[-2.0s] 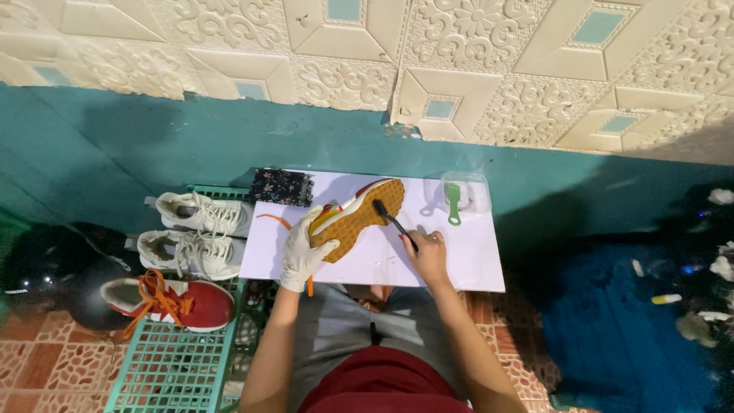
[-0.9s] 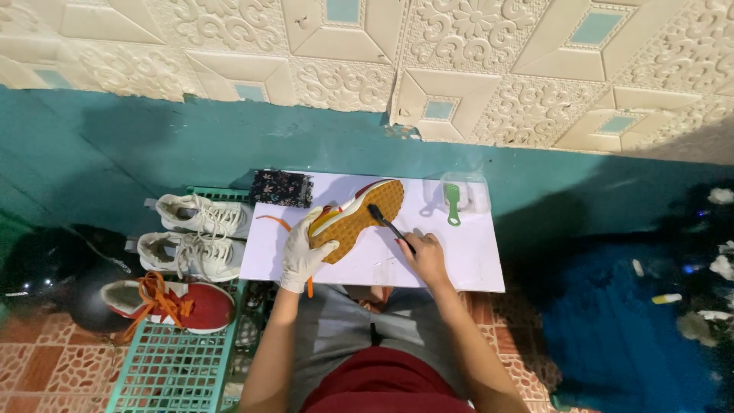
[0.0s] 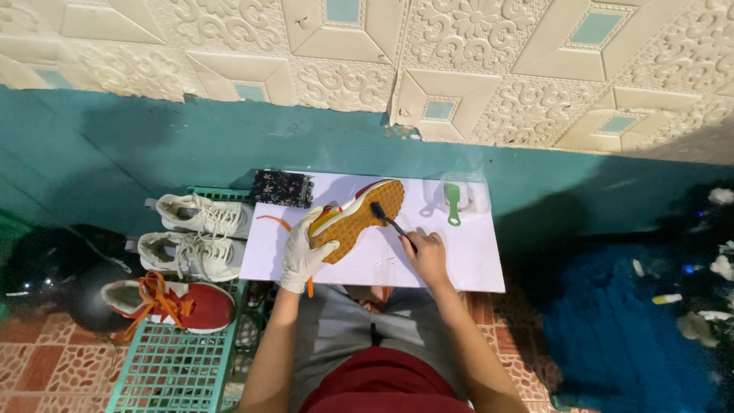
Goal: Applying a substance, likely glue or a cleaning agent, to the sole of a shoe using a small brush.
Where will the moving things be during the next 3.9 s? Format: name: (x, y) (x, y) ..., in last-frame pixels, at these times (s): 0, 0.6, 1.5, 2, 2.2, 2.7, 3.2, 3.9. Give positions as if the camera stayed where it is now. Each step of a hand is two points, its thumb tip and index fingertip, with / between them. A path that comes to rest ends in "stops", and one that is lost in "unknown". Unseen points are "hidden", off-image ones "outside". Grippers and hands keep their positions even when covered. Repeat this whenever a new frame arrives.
right hand: (401, 237)/(406, 239) (408, 235)/(409, 233) (412, 234)/(412, 228) (402, 238)/(401, 230) (413, 233)/(412, 224) (413, 235)/(412, 233) stops

